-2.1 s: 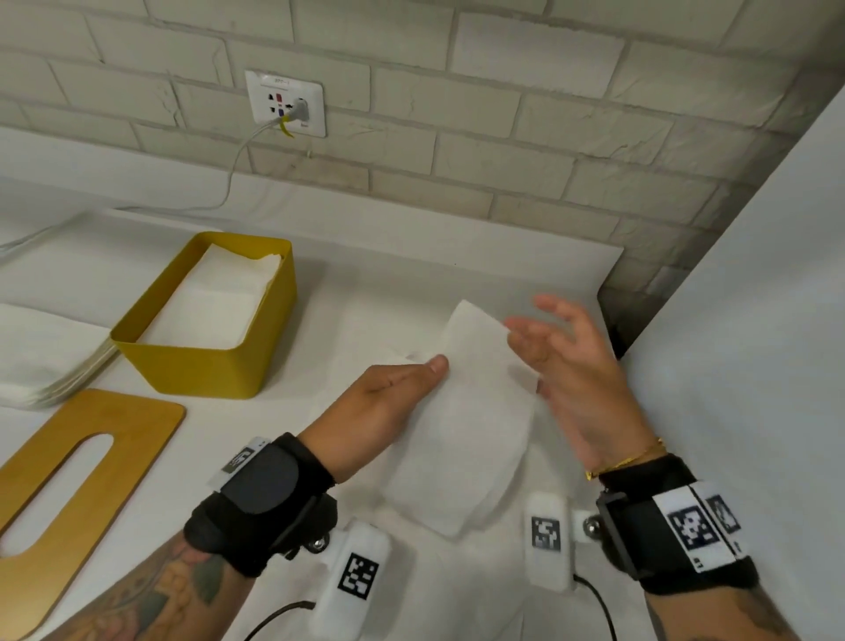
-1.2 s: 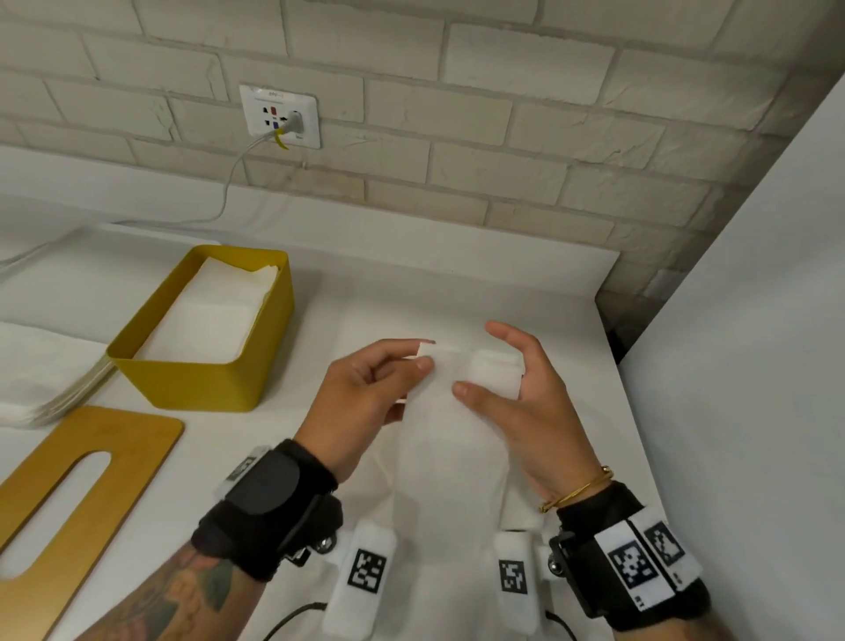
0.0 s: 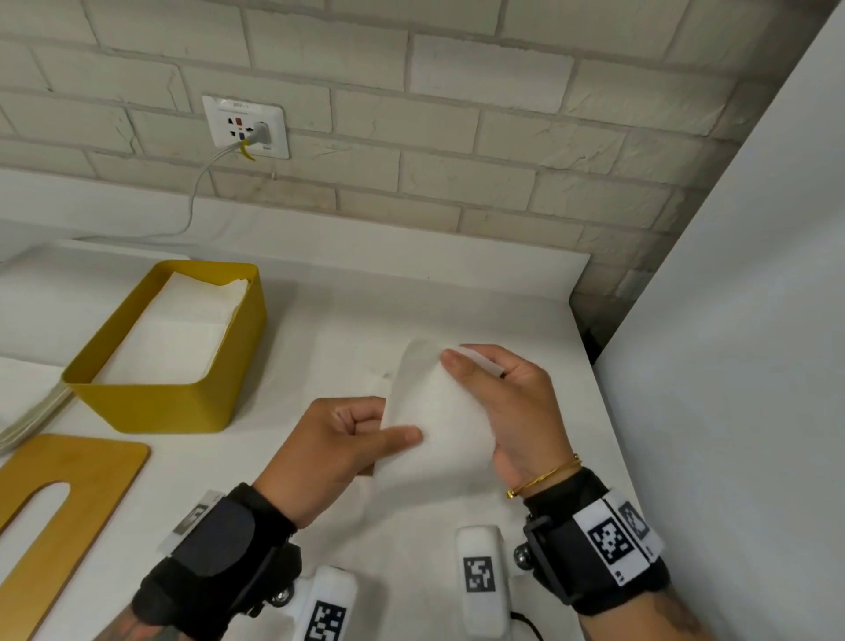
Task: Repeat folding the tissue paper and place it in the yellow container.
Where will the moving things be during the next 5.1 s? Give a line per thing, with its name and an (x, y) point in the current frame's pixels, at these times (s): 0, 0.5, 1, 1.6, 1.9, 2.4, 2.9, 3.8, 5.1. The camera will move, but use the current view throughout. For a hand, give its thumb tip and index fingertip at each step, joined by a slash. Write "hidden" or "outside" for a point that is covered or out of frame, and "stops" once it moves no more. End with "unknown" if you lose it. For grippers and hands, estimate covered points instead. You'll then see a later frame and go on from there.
white tissue sheet: (436, 430) (440, 380) (364, 409) (330, 441) (332, 429) (358, 458) (351, 457) (337, 454) (299, 350)
white tissue sheet: hidden hidden (478, 425) (452, 429) (477, 392) (470, 348) (432, 453) (422, 435) (368, 442)
left hand: (417, 433)/(414, 441) (409, 436)/(403, 352) (341, 364)/(364, 361) (308, 388)/(331, 387) (310, 377)/(331, 377) (348, 401)/(381, 403) (346, 395)/(378, 392) (346, 425)/(348, 396) (285, 347)/(311, 340)
right hand: (443, 361)/(445, 358) (445, 320)/(451, 317) (555, 335)/(552, 342) (489, 398)/(498, 404) (524, 313)/(532, 317) (562, 269)/(525, 251) (522, 409)/(518, 402) (450, 410)/(448, 405) (418, 443)/(419, 433)

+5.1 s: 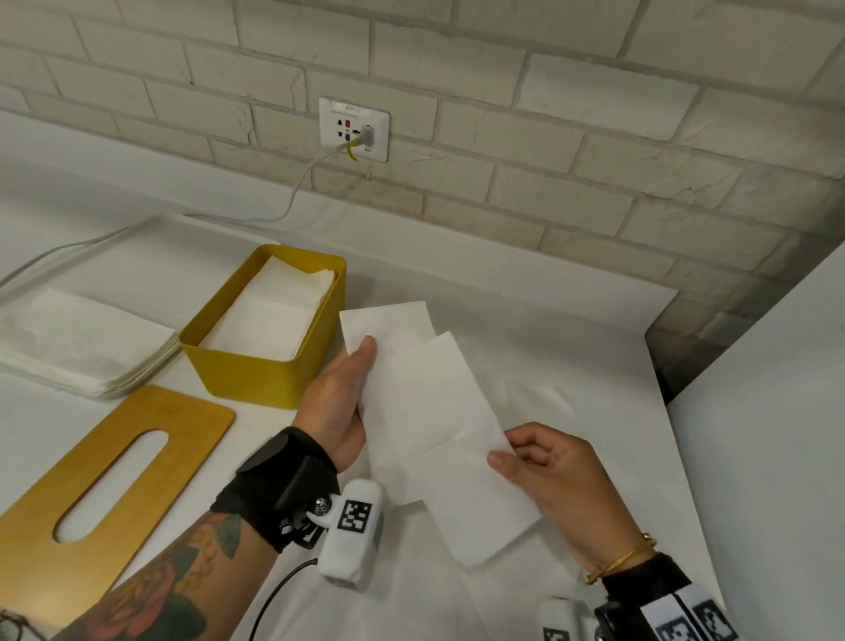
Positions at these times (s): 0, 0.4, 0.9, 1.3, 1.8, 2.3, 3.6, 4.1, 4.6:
white tissue sheet: (385, 346) (440, 444) hidden hidden hidden hidden hidden hidden hidden
white tissue sheet: (446, 447) (471, 318) (427, 419) (406, 416) (387, 416) (371, 411) (438, 358) (423, 352) hidden
white tissue sheet: hidden hidden hidden hidden (552, 481) (558, 474) (479, 436) (491, 402) (468, 431)
left hand: (374, 341)/(397, 338) (396, 373)/(427, 375) (361, 357)/(414, 362) (387, 371)/(401, 364) (365, 373)/(380, 363) (347, 367)/(359, 361) (471, 396)/(483, 387) (431, 364)/(453, 359) (427, 352)/(476, 360)
right hand: (490, 457)/(491, 446) (523, 338)/(520, 312) (466, 430)/(468, 417) (471, 433)/(475, 432) (504, 392)/(501, 365) (524, 388)/(533, 389) (480, 331)/(494, 316) (552, 373)/(536, 346) (502, 357)/(499, 349)

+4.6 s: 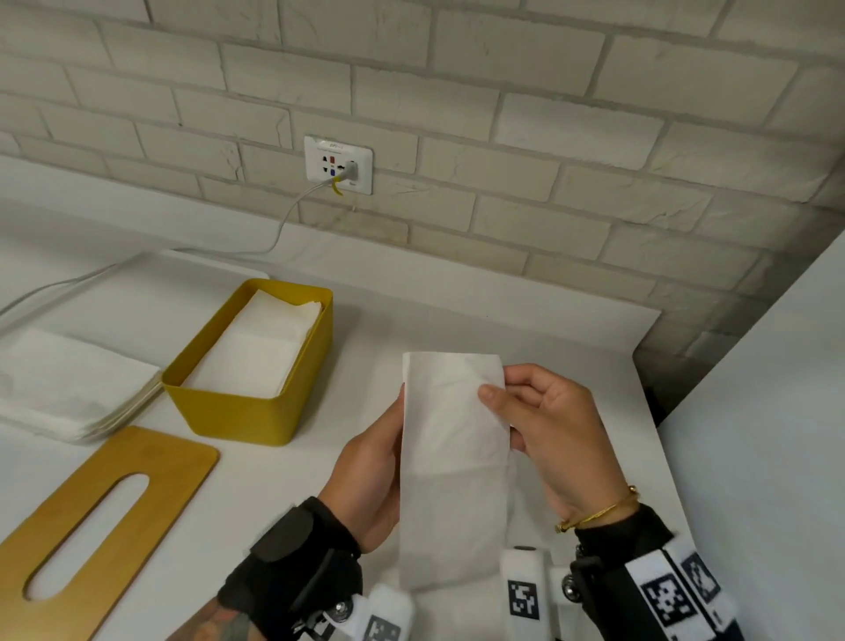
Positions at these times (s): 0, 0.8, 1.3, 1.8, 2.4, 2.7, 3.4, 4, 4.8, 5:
white tissue sheet: (454, 465) (398, 431) (388, 445) (385, 436) (381, 443) (385, 445) (384, 435) (310, 434) (325, 481) (337, 500)
white tissue sheet: hidden (552, 509) (534, 501) (542, 483) (542, 483) (545, 494) (618, 359) (535, 519) (561, 564) (533, 545)
left hand: (410, 386)/(460, 393) (379, 380)/(402, 376) (368, 397)/(385, 383) (363, 387)/(383, 378) (360, 395)/(378, 385) (363, 397)/(380, 386) (359, 386)/(377, 378) (280, 395)/(316, 382) (300, 439)/(329, 419) (312, 447)/(343, 435)
right hand: (485, 389)/(483, 381) (595, 414)/(594, 412) (573, 481)/(588, 471) (603, 392)/(623, 389) (565, 468)/(582, 457) (569, 457)/(572, 463) (629, 291)/(651, 302) (585, 453)/(592, 459) (555, 544)/(594, 533) (543, 536)/(582, 516)

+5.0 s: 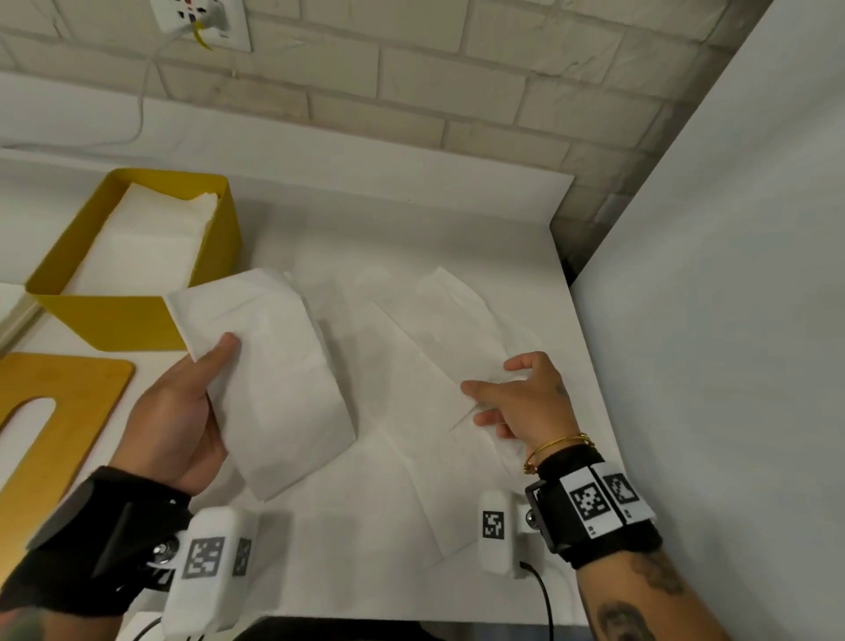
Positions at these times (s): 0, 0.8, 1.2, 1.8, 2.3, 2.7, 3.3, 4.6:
white tissue sheet: (271, 381) (224, 359) (226, 301) (300, 297) (283, 308) (283, 284) hidden hidden
white tissue sheet: (442, 350) (259, 327) (194, 348) outside outside outside hidden (165, 331)
left hand: (232, 333)/(265, 319) (185, 306)/(224, 296) (196, 252)/(232, 251) (309, 310)/(342, 333) (295, 342)/(317, 343) (282, 302)/(310, 315) (262, 239)/(319, 262) (218, 271)/(250, 260)
right hand: (471, 381)/(504, 361) (484, 351)/(508, 302) (463, 353)/(455, 325) (340, 298)/(343, 294) (360, 333)/(372, 316) (365, 280)/(369, 270) (277, 252)/(286, 243) (373, 432)/(372, 423)

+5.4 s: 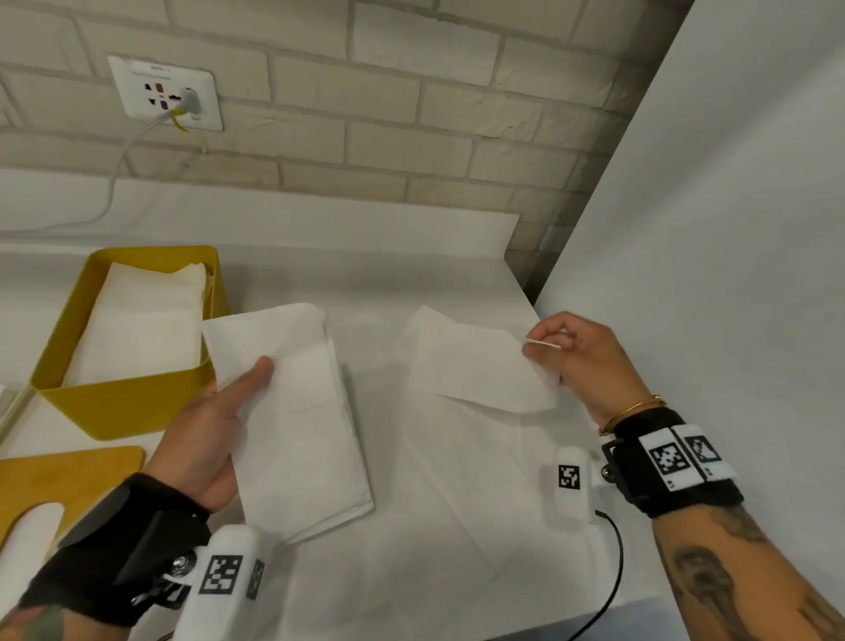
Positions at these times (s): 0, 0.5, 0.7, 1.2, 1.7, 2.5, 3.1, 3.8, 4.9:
white tissue sheet: (297, 420) (358, 358) (366, 332) (322, 392) hidden hidden hidden hidden hidden
white tissue sheet: (482, 367) (422, 437) (402, 442) (386, 394) (365, 423) (299, 391) (295, 421) (301, 397) (266, 387)
white tissue sheet: hidden hidden hidden hidden hidden (467, 435) (452, 406) (464, 226) (426, 327)
left hand: (269, 360)/(290, 353) (368, 324)/(389, 337) (395, 363)/(409, 371) (320, 338)/(363, 345) (339, 357)/(368, 366) (252, 331)/(275, 328) (246, 364)/(272, 361) (256, 340)/(281, 336) (217, 329)/(244, 327)
right hand: (523, 350)/(530, 342) (433, 344)/(413, 319) (414, 350)/(410, 330) (413, 356)/(407, 326) (371, 372)/(375, 349) (501, 332)/(501, 336) (453, 318)/(456, 315) (487, 176)/(488, 162) (419, 348)/(412, 350)

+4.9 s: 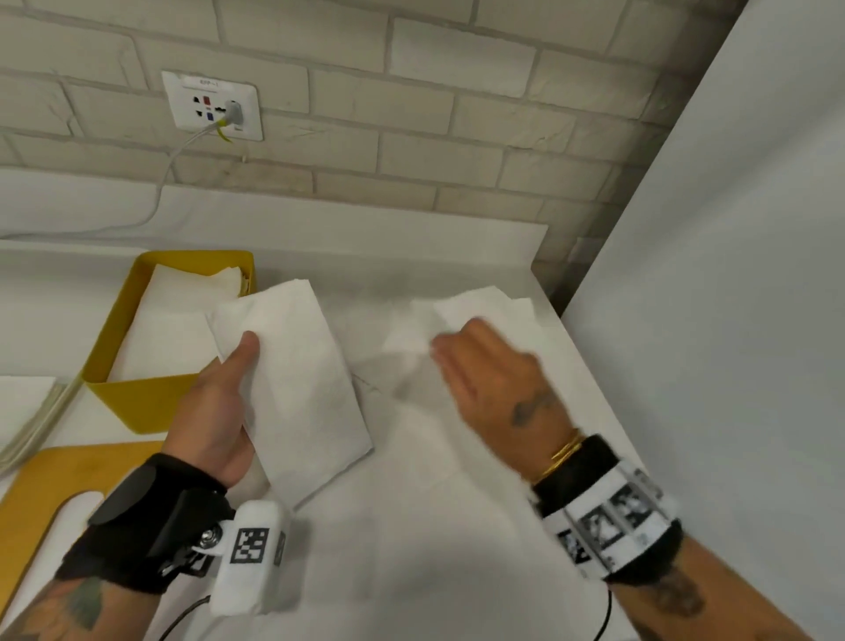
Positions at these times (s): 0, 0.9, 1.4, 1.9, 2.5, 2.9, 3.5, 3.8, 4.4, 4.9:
white tissue sheet: (297, 390) (286, 400) (254, 417) (217, 402) hidden hidden hidden hidden hidden hidden
white tissue sheet: (456, 337) (426, 481) (378, 508) (357, 504) (336, 442) (327, 431) (318, 389) (265, 357) (181, 314) (190, 326)
left hand: (254, 332)/(278, 331) (241, 346)/(265, 342) (215, 364)/(237, 361) (158, 354)/(187, 347) (270, 377)/(295, 379) (227, 353)/(299, 354) (288, 337)/(304, 328) (227, 295)/(246, 296) (127, 325)/(97, 279) (157, 360)/(142, 370)
right hand: (448, 358)/(442, 360) (448, 452)/(445, 417) (345, 505)/(375, 494) (350, 530)/(368, 531) (354, 413)/(347, 412) (364, 410)/(354, 410) (326, 409)/(324, 387) (303, 404)/(304, 382) (221, 258)/(233, 272) (208, 274)/(223, 259)

